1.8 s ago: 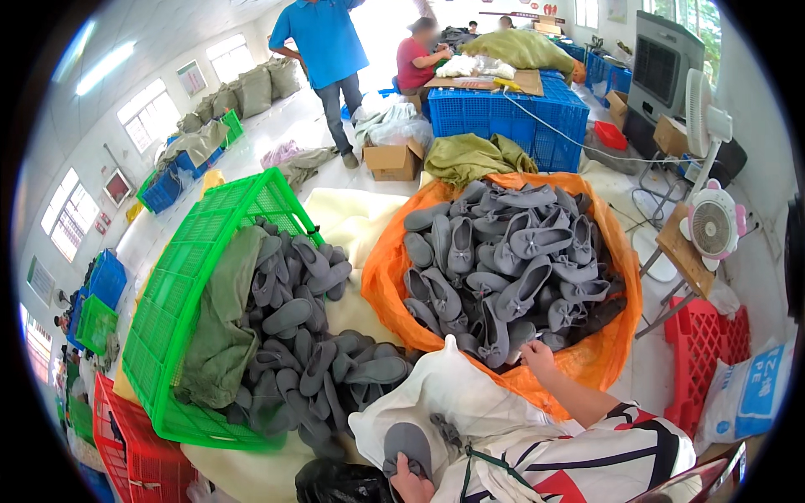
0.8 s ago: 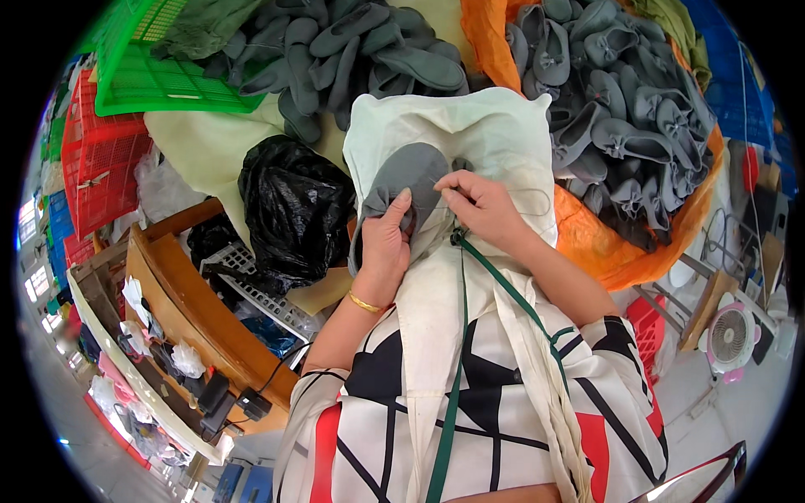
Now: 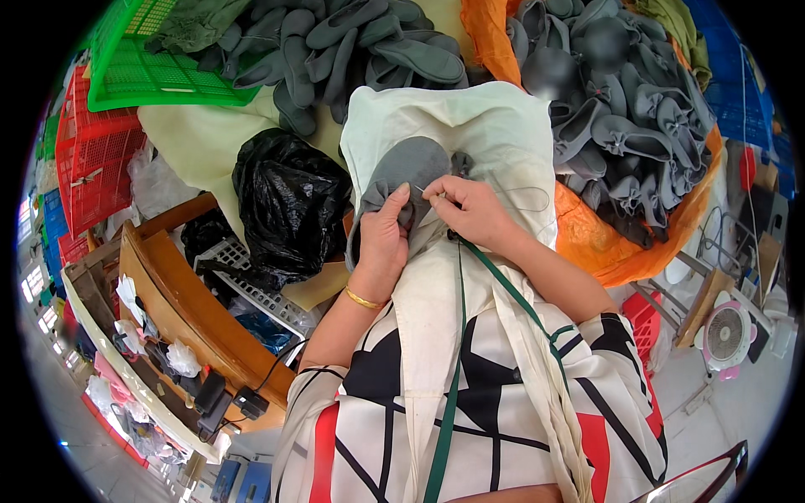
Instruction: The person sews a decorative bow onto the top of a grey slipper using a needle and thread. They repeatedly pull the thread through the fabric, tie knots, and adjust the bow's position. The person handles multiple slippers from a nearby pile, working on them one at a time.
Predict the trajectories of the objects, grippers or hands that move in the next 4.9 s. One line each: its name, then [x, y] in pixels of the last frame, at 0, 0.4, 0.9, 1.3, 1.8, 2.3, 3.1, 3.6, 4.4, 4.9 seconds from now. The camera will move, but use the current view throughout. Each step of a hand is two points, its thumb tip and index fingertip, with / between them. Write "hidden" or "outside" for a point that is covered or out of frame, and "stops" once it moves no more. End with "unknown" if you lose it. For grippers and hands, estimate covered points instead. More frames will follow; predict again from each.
grey slipper with bow: [396, 191] [396, 192] [398, 192] [396, 190] [395, 190] [392, 191] [393, 199] [431, 158] [454, 192] [453, 191]
sewing needle with thread: [421, 191] [421, 191] [420, 193] [422, 193] [421, 194] [421, 185] [438, 153] [655, 163] [662, 214] [577, 192]
left hand: [405, 188]/[403, 177] [403, 189]/[403, 180] [409, 192]/[406, 177] [407, 189]/[406, 179] [405, 186]/[402, 177] [409, 189]/[406, 178] [426, 200]/[424, 185] [450, 198]/[434, 188] [457, 205]/[446, 213] [435, 212]/[444, 212]
right hand: [436, 202]/[433, 198] [435, 202]/[432, 198] [427, 197]/[428, 200] [433, 199]/[430, 196] [433, 201]/[428, 193] [426, 186]/[429, 181] [440, 146]/[441, 159] [683, 165]/[678, 177] [680, 215]/[678, 219] [593, 189]/[591, 182]

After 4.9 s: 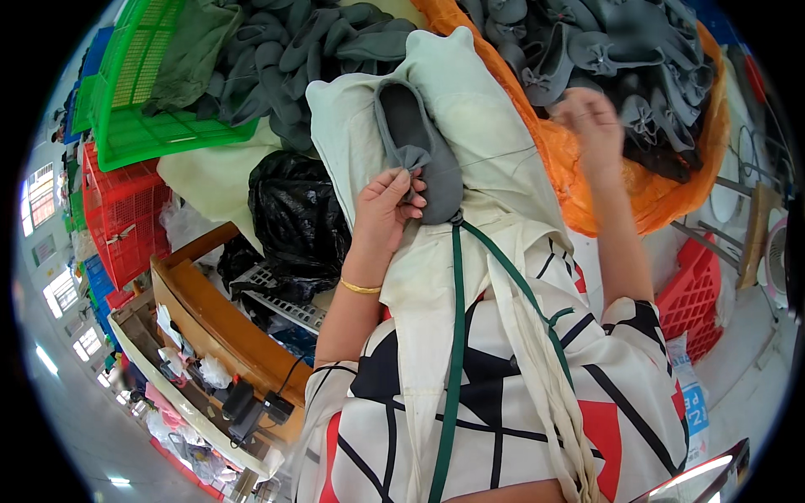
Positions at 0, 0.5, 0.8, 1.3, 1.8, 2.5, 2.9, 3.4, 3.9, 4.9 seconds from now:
sewing needle with thread: [557, 109] [422, 178] [421, 179] [422, 179] [437, 181] [443, 183] [441, 184] [430, 179] [420, 178] [498, 95]
left hand: [404, 173]/[416, 172] [399, 173]/[417, 171] [400, 174]/[417, 172] [402, 177]/[418, 174] [425, 185]/[427, 179] [427, 185]/[429, 178] [429, 184]/[433, 180] [436, 187]/[435, 179] [437, 194]/[437, 187] [428, 206]/[425, 197]
right hand: [573, 100]/[569, 94] [440, 183]/[433, 179] [439, 183]/[432, 179] [441, 183]/[432, 180] [443, 186]/[442, 189] [452, 186]/[442, 188] [441, 183]/[438, 171] [439, 177]/[437, 161] [424, 174]/[435, 170] [507, 112]/[496, 99]

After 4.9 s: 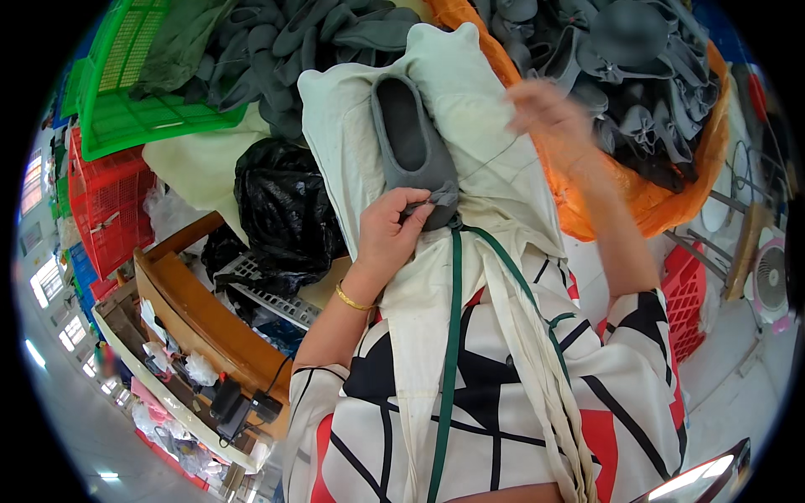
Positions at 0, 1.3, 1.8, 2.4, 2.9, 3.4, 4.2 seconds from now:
sewing needle with thread: [511, 101] [574, 90] [423, 207] [423, 208] [420, 208] [404, 199] [433, 119]
left hand: [426, 209]/[424, 199] [416, 220]/[411, 214] [415, 224]/[412, 218] [415, 225]/[412, 217] [416, 225]/[410, 218] [417, 226]/[415, 220] [417, 220]/[412, 211]
right hand: [518, 119]/[508, 104] [596, 82]/[592, 71] [438, 209]/[431, 204] [440, 210]/[431, 205] [432, 206]/[426, 203] [411, 201]/[414, 191] [440, 111]/[438, 126]

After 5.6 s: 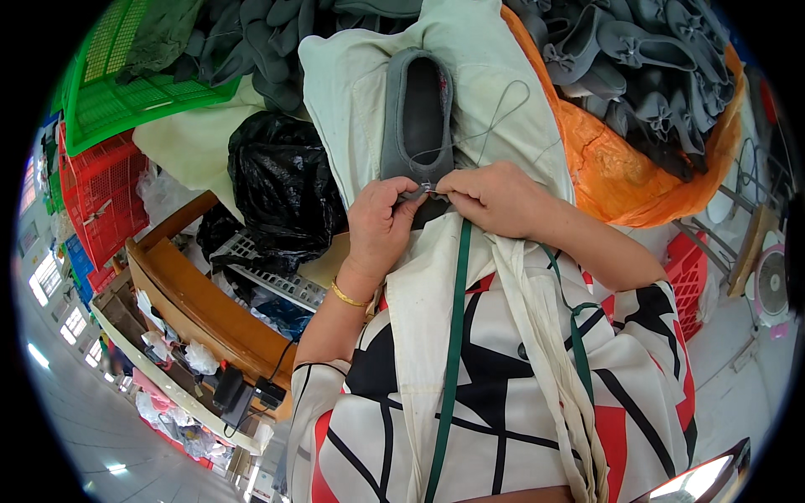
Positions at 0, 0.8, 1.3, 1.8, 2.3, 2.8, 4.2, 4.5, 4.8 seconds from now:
grey slipper with bow: [418, 128] [418, 127] [418, 125] [419, 124] [424, 127] [423, 126] [418, 133] [389, 123] [316, 167]
sewing needle with thread: [434, 191] [426, 185] [412, 182] [407, 176] [453, 73] hidden [443, 117] [506, 75] [582, 74]
left hand: [416, 197]/[412, 188] [421, 199]/[417, 191] [423, 204]/[427, 191] [418, 204]/[425, 190] [423, 204]/[431, 189] [415, 204]/[426, 189] [419, 208]/[391, 212] [365, 188]/[341, 190] [253, 124]/[256, 107]
right hand: [454, 198]/[447, 193] [436, 190]/[441, 182] [425, 180]/[431, 178] [412, 172]/[421, 169] [460, 60]/[458, 96] unknown

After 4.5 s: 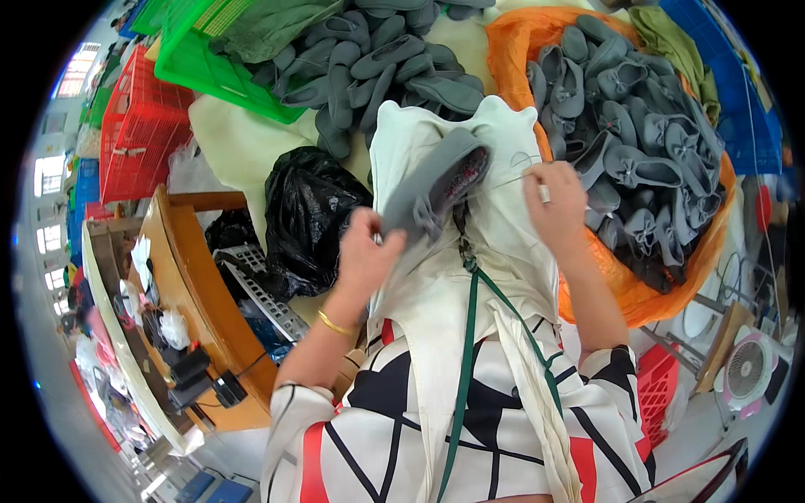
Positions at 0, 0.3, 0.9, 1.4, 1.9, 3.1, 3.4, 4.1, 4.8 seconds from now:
grey slipper with bow: [434, 189] [378, 197] [410, 213] [410, 204] [412, 207] [417, 210] stops
sewing needle with thread: [527, 172] [578, 178] [466, 166] [427, 164] [419, 166] [456, 212] [451, 218] [518, 292] [418, 193]
left hand: [400, 232]/[380, 228] [350, 143]/[353, 133] [402, 186]/[391, 177] [403, 194]/[397, 183] [405, 200]/[401, 190] [403, 172]/[400, 184] [402, 175]/[399, 185] [409, 178]/[401, 171] [406, 172]/[396, 180]
right hand: [529, 178]/[531, 174] [579, 182]/[582, 182] [471, 177]/[472, 159] [423, 190]/[418, 177] [422, 192]/[421, 181] [492, 168]/[500, 200] [488, 180]/[496, 213] [526, 287]/[523, 282] [430, 198]/[427, 201]

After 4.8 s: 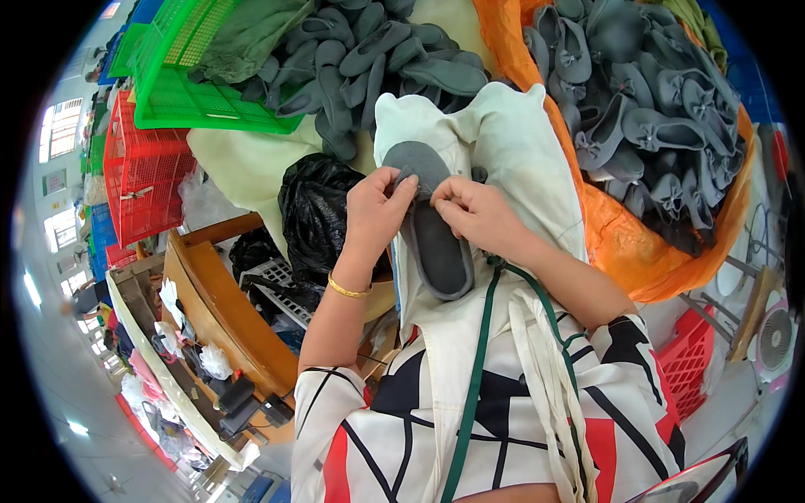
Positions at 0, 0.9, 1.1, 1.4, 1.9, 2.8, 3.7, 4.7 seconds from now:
sewing needle with thread: [429, 201] [422, 199] [419, 197] [419, 191] [417, 187] [410, 175] [693, 156] [461, 178]
right hand: [442, 206]/[440, 208] [432, 204]/[433, 196] [428, 203]/[435, 199] [431, 201]/[434, 196] [431, 199]/[434, 193] [421, 178]/[425, 172] [705, 151]/[702, 155] [470, 181]/[478, 180]

